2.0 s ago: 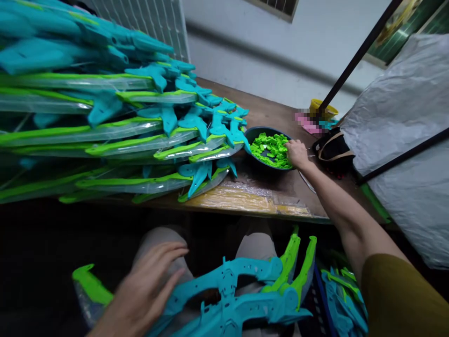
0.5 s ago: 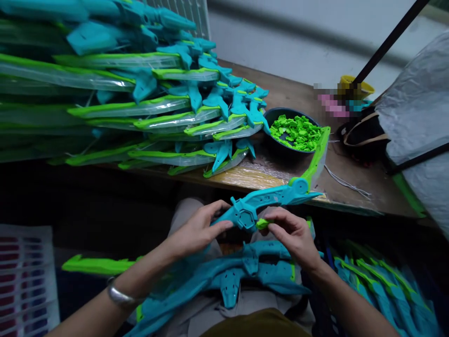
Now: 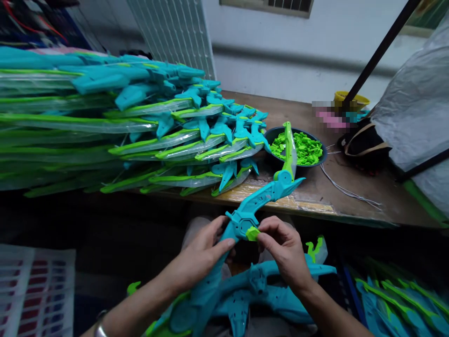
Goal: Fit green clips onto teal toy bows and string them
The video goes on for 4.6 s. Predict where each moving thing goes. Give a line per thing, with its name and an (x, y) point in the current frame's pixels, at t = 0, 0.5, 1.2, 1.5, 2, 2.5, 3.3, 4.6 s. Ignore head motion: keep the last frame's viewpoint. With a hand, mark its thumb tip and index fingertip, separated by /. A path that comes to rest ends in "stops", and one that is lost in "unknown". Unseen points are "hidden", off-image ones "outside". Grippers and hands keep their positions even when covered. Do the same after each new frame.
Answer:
teal toy bow with green limbs: (241, 225) (238, 234) (241, 242) (240, 246) (237, 229) (222, 207) (230, 214) hidden
small green clip: (253, 233) (247, 237) (247, 248) (244, 252) (233, 241) (205, 212) hidden hidden
left hand: (240, 236)/(237, 225) (247, 239)/(238, 237) (248, 247)/(238, 250) (245, 250)/(235, 257) (234, 233)/(220, 228) (212, 195)/(229, 218) (230, 215)/(251, 214) unknown
right hand: (258, 234)/(259, 234) (255, 235)/(255, 242) (250, 248)/(246, 240) (248, 251)/(246, 244) (248, 233)/(248, 227) (281, 153)/(286, 152) (280, 172)/(277, 175) (286, 158)/(285, 155)

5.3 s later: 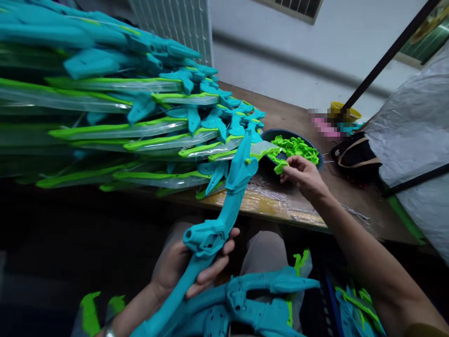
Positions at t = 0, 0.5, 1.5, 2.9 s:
teal toy bow with green limbs: (206, 239) (212, 253) (224, 258) (233, 307)
small green clip: (281, 167) (225, 261) (230, 268) hidden
left hand: (211, 236)/(237, 232) (215, 249)/(226, 274) (227, 249)/(232, 265) (253, 284)/(231, 301)
right hand: (282, 167)/(284, 164) (228, 264)/(228, 259) (233, 277)/(231, 267) (233, 308)/(243, 307)

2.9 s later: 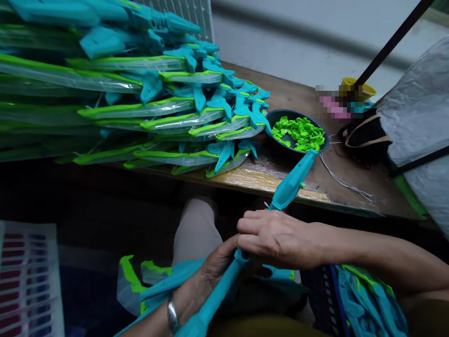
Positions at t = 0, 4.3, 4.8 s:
right hand: (244, 252)/(252, 253) (298, 183)/(296, 187) (293, 183)/(292, 185)

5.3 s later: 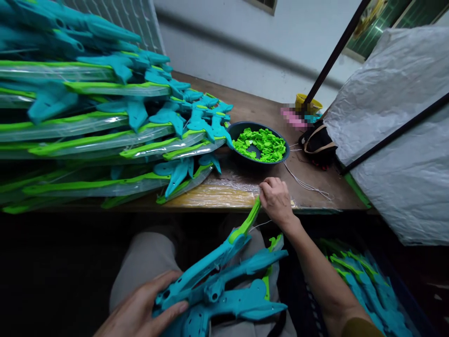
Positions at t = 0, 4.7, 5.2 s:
white bow string: (262, 224) (155, 243) (226, 205)
right hand: (262, 189)/(261, 190) outside outside

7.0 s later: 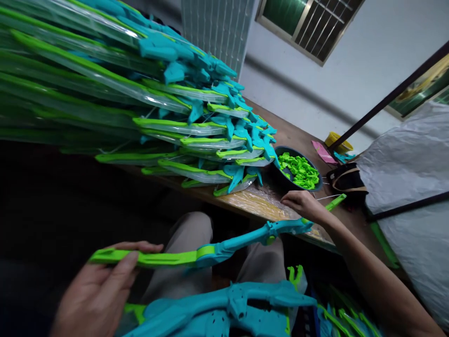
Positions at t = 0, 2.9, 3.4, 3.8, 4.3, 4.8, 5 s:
teal toy bow with green limbs: (268, 231) (227, 259) (240, 247) (215, 267) (179, 294) (208, 279) (204, 279)
white bow string: (324, 198) hidden (218, 234) (192, 227) (239, 251) (246, 247) (244, 246)
left hand: (145, 249)/(142, 247) (88, 315)/(96, 326) (107, 306)/(107, 274) unknown
right hand: (282, 201)/(280, 205) outside (71, 312)/(63, 321) (20, 288)/(13, 307) (91, 262)/(102, 267) (86, 270)/(129, 262) (95, 268)/(134, 260)

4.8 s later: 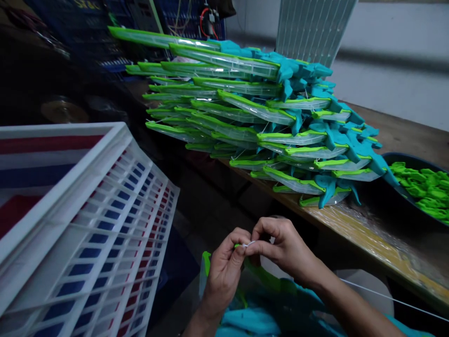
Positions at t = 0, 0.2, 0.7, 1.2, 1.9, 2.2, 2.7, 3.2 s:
teal toy bow with green limbs: (323, 304) (321, 303) (380, 317) (378, 317) (375, 317) (375, 319) (382, 325) outside
white bow string: (382, 295) (379, 292) (380, 296) (377, 296) (374, 296) (377, 299) (389, 304) (427, 329)
left hand: (242, 243)/(250, 253) (242, 243)/(249, 250) (246, 242)/(251, 250) (245, 241)/(251, 254) (246, 239)/(251, 251) (245, 241)/(251, 247) (246, 238)/(250, 254) (252, 243)/(256, 260)
right hand: (240, 247)/(254, 248) (242, 246)/(256, 248) (253, 245)/(255, 255) (251, 241)/(255, 248) (261, 237)/(262, 247) (250, 249)/(248, 248) (270, 253)/(273, 258) (287, 256)/(287, 258)

